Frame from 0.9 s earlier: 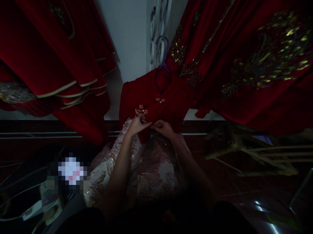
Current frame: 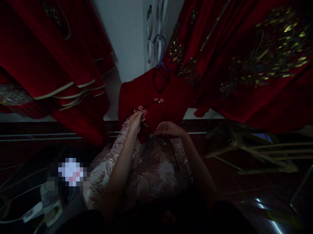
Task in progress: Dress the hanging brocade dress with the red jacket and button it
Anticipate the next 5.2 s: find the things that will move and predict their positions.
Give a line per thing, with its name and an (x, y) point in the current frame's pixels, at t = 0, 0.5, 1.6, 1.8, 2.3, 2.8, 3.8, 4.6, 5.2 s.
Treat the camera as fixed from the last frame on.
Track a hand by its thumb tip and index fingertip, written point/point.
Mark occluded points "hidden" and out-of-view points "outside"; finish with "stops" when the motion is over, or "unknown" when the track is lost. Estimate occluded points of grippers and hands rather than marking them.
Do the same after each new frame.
red jacket: (154, 105) (157, 104) (157, 104) (155, 100) (134, 116) (130, 120) (134, 130) stops
pink brocade dress: (145, 168) (145, 168) (145, 168) (145, 168) (145, 168) (152, 158) (150, 161) (150, 160) (149, 158)
left hand: (144, 110)/(146, 111) (161, 103)/(160, 100) (157, 101)/(154, 101) unknown
right hand: (157, 133)/(157, 131) (165, 137)/(164, 135) (159, 82)/(161, 81) (167, 85)/(176, 82) (186, 92)/(187, 90) (189, 87)/(187, 86) (190, 105)/(188, 106) (200, 95)/(196, 96) (188, 82)/(185, 84)

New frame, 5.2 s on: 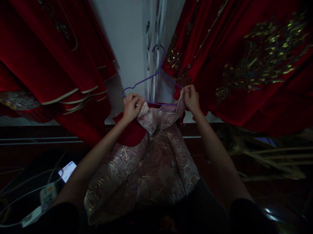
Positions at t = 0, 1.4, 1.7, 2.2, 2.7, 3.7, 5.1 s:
red jacket: (132, 133) (130, 128) (126, 121) (137, 112) (138, 111) (145, 109) (155, 107)
pink brocade dress: (148, 161) (145, 158) (145, 158) (143, 166) (145, 171) stops
left hand: (142, 101)/(142, 101) (124, 115)/(123, 112) (118, 89)/(118, 91) (155, 89)/(152, 92) (145, 87)/(143, 92) (146, 92)/(145, 93) (148, 113)/(148, 110)
right hand: (185, 88)/(183, 89) (183, 87)/(183, 91) (183, 88)/(183, 91) (184, 89)/(184, 95) (161, 100)/(161, 103) (201, 93)/(202, 94) (156, 112)/(156, 102)

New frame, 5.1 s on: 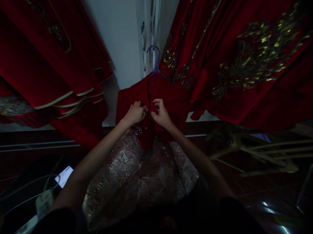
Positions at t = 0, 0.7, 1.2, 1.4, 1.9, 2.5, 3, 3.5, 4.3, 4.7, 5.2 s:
left hand: (146, 114)/(146, 110) (150, 108)/(149, 107) (152, 109)/(154, 107) (153, 108)/(154, 106) (153, 110)/(153, 111) (151, 114)/(153, 109) (153, 109)/(154, 103) (137, 117)/(133, 115) (137, 116)/(138, 115) (135, 116)/(137, 115) (139, 118)/(138, 116)
right hand: (154, 112)/(154, 102) (152, 109)/(153, 104) (156, 106)/(154, 104) (156, 107)/(155, 103) (155, 108)/(156, 104) (154, 122)/(161, 105) (172, 116)/(174, 108) (174, 117)/(172, 111) (145, 120)/(149, 117) (143, 117)/(146, 116) (141, 115)/(143, 115)

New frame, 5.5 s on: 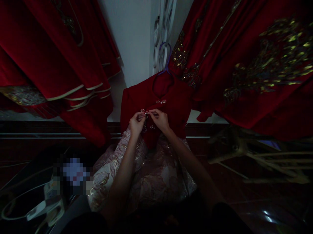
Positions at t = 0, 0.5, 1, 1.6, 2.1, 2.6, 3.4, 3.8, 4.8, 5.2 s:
left hand: (146, 116)/(145, 113) (152, 133)/(156, 129) (152, 129)/(154, 129) (153, 130)/(153, 131) (149, 128)/(153, 129) (149, 131)/(151, 128) (151, 130)/(153, 129) (155, 130)/(154, 129) (146, 115)/(146, 114) (145, 115)/(145, 114)
right hand: (150, 113)/(149, 113) (163, 126)/(163, 122) (160, 129)/(161, 128) (157, 128)/(157, 128) (156, 129)/(157, 129) (172, 117)/(172, 116) (157, 131)/(158, 129) (157, 131)/(159, 129) (162, 136)/(162, 133) (159, 138)/(159, 134)

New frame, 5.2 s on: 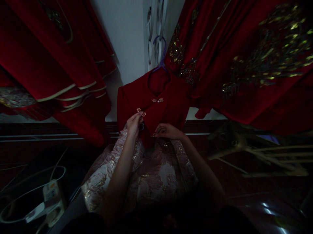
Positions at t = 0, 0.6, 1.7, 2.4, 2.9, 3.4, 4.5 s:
red jacket: (153, 106) (155, 106) (159, 106) (132, 116) (130, 118) (133, 126) (133, 126)
pink brocade dress: (145, 170) (145, 170) (145, 170) (145, 170) (145, 170) (148, 156) (150, 161)
left hand: (141, 113)/(142, 113) (159, 103)/(158, 99) (161, 99)/(162, 99) unknown
right hand: (156, 137)/(156, 133) (163, 138)/(161, 134) (169, 102)/(167, 99) (187, 88)/(185, 82) (186, 94)/(187, 91) (188, 86)/(189, 86) (193, 106)/(191, 107)

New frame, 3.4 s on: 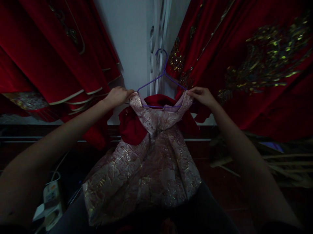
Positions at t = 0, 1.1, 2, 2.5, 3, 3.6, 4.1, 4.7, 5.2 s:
left hand: (135, 96)/(132, 93) (164, 111)/(163, 111) (160, 123)/(158, 124) (150, 107)/(150, 108) (122, 101)/(123, 102) (126, 92)/(126, 94) (119, 98)/(120, 100) (138, 88)/(137, 94) (128, 97)/(130, 99)
right hand: (187, 93)/(187, 93) (191, 111)/(190, 113) (194, 97)/(192, 98) (187, 91)/(185, 93) (187, 89)/(187, 92) (188, 90)/(187, 92) (187, 90)/(186, 93) (186, 91)/(185, 96) (194, 90)/(190, 96)

